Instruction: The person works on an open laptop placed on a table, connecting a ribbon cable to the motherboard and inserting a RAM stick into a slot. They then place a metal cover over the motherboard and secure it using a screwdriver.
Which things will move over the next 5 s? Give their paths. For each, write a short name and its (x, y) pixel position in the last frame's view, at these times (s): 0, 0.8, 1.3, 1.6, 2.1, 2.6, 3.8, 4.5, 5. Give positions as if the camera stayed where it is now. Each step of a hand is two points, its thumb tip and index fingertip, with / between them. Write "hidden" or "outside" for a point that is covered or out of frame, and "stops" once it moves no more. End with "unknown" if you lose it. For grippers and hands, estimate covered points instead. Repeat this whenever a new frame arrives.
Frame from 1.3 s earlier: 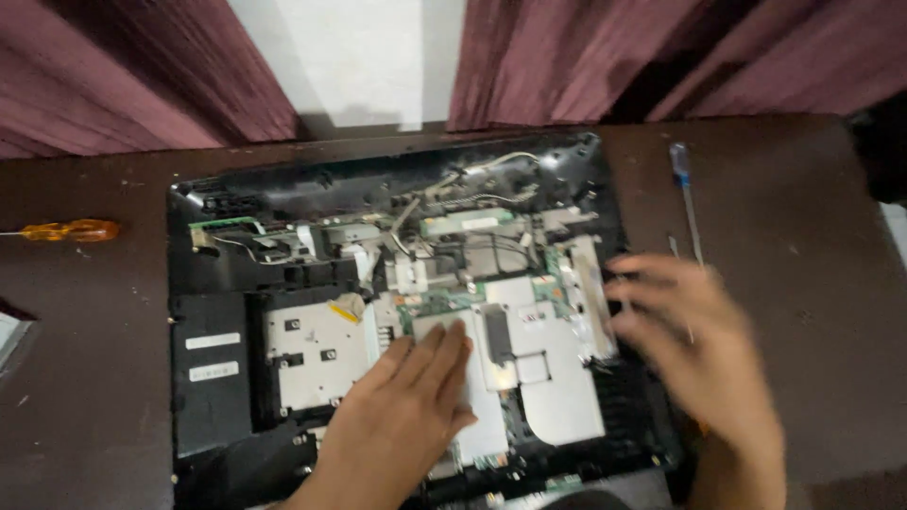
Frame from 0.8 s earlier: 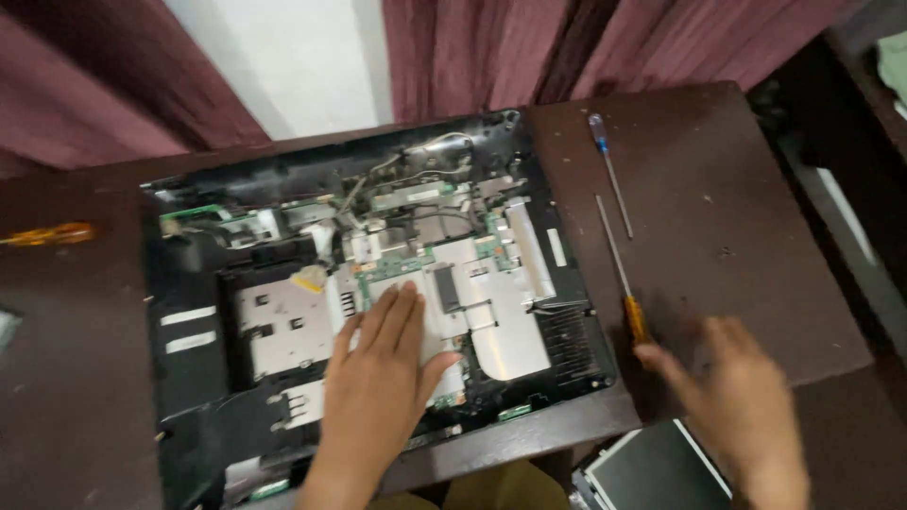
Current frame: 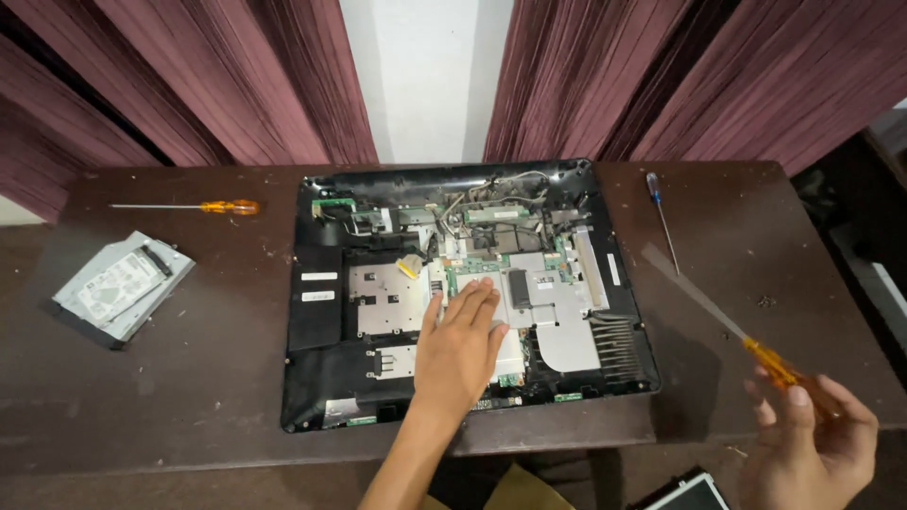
long screwdriver with orange handle: (754, 348) (663, 165) (615, 172) (589, 172) (574, 192) (571, 198) (567, 197) (557, 208) (550, 199)
left hand: (506, 325)/(496, 294) (519, 347)/(497, 288) (525, 357)/(529, 284) (490, 343)/(499, 287) (484, 361)/(494, 294) stops
right hand: (800, 384)/(822, 380) (740, 137)/(751, 107) (664, 142)/(681, 108) (628, 146)/(639, 111) (611, 184)/(618, 140) (609, 188)/(620, 153) (604, 197)/(615, 149) (580, 236)/(596, 177) (563, 226)/(584, 155)

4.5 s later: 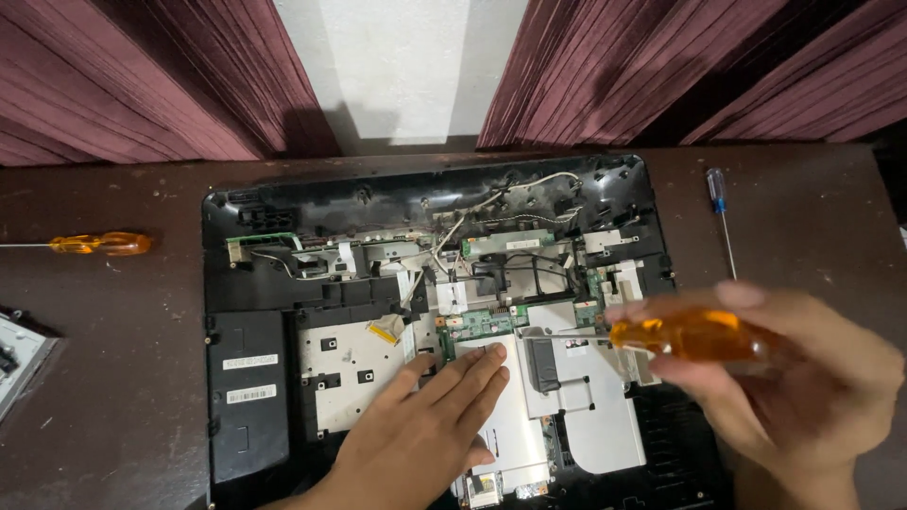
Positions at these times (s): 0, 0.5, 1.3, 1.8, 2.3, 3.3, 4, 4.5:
long screwdriver with orange handle: (635, 334) (629, 329) (623, 340) (621, 337) (610, 334) (615, 339) (601, 356) (613, 327)
left hand: (487, 460)/(504, 372) (487, 462)/(502, 373) (491, 479)/(504, 375) (490, 485)/(501, 376) (488, 487)/(501, 377) (485, 479)/(503, 380) (486, 473)/(503, 379) (490, 485)/(503, 380)
right hand: (667, 376)/(720, 296) (640, 359)/(714, 271) (634, 356)/(679, 357) (628, 369)/(666, 303) (609, 375)/(670, 306) (633, 377)/(677, 290) (582, 400)/(633, 334) (609, 368)/(669, 290)

